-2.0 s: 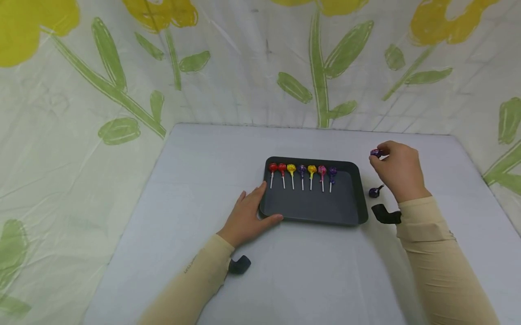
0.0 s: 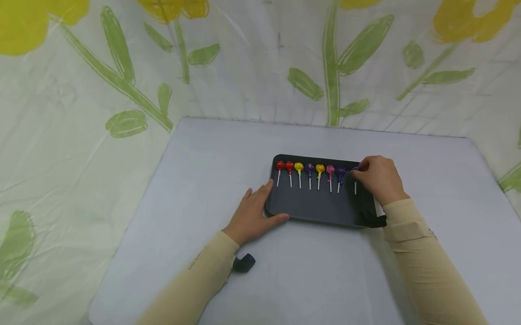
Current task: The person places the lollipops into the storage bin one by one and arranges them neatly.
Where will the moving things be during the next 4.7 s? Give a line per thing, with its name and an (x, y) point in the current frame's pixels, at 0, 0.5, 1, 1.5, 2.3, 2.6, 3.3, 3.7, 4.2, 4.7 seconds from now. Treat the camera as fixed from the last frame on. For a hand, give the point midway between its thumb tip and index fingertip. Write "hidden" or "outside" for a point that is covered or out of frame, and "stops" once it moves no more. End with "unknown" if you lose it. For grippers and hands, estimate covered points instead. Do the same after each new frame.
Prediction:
right hand: (352, 170) (351, 173) (349, 174) (350, 175) (370, 173) (375, 177) (386, 192) (389, 202) (390, 202) (388, 196)

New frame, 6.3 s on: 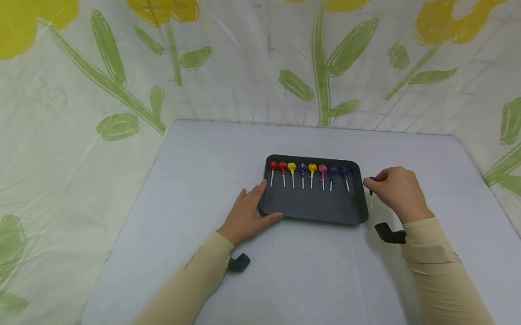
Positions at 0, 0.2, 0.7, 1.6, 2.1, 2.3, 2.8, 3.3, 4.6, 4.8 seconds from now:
purple lollipop: (372, 184) (367, 185) (354, 186) (335, 188) (328, 190) (326, 190) (319, 191) (311, 193) (295, 194) (292, 194)
right hand: (367, 183) (362, 184) (350, 185) (329, 185) (323, 187) (321, 188) (315, 192) (306, 193) (291, 197) (288, 197)

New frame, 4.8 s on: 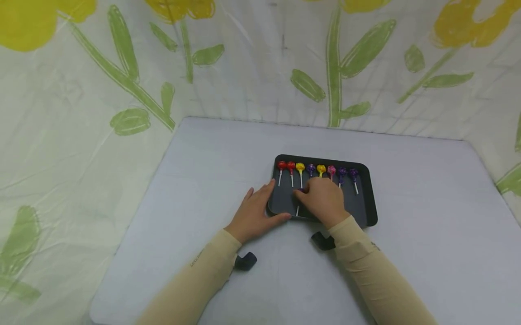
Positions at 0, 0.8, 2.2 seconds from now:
purple lollipop: (301, 195) (290, 194) (282, 193)
right hand: (296, 197) (285, 195) (278, 195)

